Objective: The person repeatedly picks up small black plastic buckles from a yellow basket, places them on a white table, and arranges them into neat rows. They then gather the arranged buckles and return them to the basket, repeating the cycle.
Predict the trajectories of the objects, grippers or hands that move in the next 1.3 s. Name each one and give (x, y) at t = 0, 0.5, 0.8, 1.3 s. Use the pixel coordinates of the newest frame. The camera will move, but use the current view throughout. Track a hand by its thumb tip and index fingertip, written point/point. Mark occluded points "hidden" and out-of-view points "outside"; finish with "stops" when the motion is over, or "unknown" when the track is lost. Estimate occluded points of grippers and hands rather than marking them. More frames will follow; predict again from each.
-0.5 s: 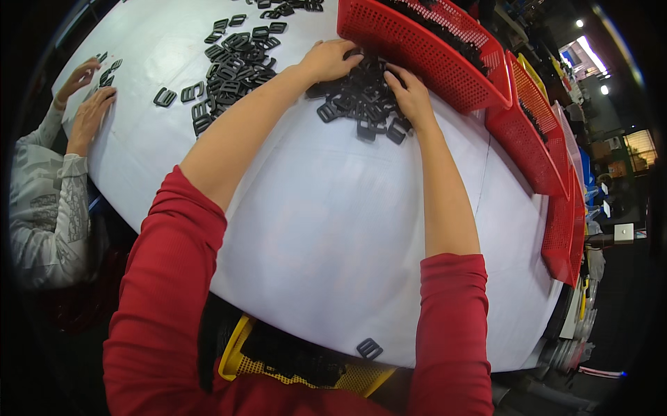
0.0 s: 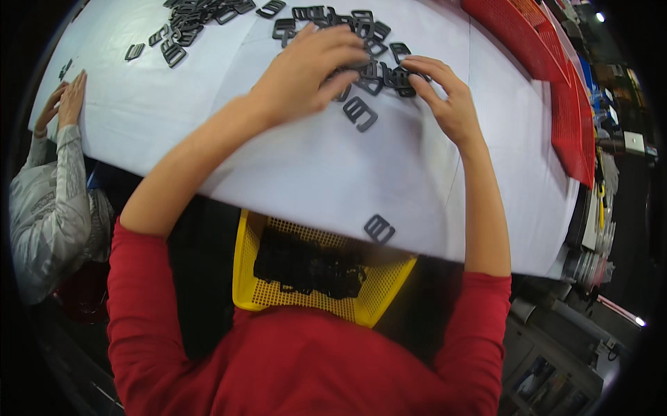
pile of black plastic buckles: (349, 50) (333, 60) (333, 60) (328, 53)
black plastic buckle: (378, 229) (361, 135) (378, 149) (367, 177)
black plastic buckle: hidden (403, 131) (400, 176) (399, 180)
black plastic buckle: hidden (379, 103) (379, 103) (380, 139)
left hand: (347, 75)/(363, 54) (356, 178)/(366, 160) (360, 163)/(367, 143) (343, 94)/(354, 68)
right hand: (410, 79)/(405, 64) (392, 143)/(400, 120) (400, 157)/(401, 146) (383, 120)/(383, 105)

